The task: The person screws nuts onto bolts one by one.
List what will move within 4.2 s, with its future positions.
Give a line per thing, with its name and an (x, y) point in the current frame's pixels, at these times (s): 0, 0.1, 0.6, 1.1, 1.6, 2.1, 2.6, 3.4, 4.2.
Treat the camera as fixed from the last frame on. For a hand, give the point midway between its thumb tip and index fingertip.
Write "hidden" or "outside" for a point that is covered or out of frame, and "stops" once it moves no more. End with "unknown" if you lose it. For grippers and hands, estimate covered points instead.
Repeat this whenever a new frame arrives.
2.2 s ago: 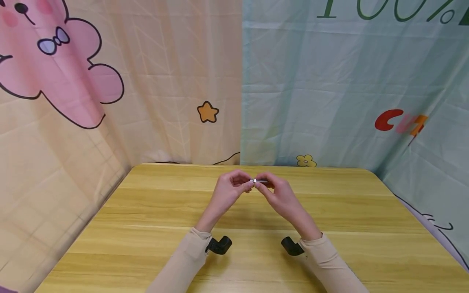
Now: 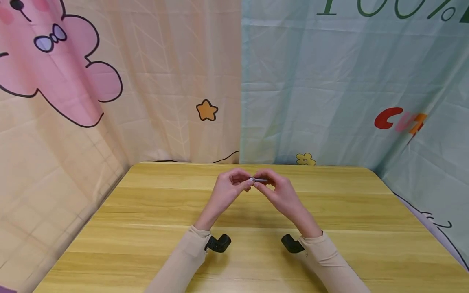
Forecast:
silver metal bolt: (259, 181) (259, 181) (255, 180) (259, 180) (258, 180) (254, 177) (253, 178) (248, 186) (247, 194)
small silver hex nut: (254, 180) (253, 180) (254, 180) (253, 180) (254, 179) (249, 176) (248, 178) (244, 186) (242, 194)
left hand: (252, 181) (252, 181) (252, 182) (251, 181) (252, 181) (248, 179) (246, 180) (242, 188) (240, 195)
right hand: (252, 182) (252, 182) (254, 179) (253, 182) (251, 182) (257, 178) (257, 180) (251, 188) (249, 195)

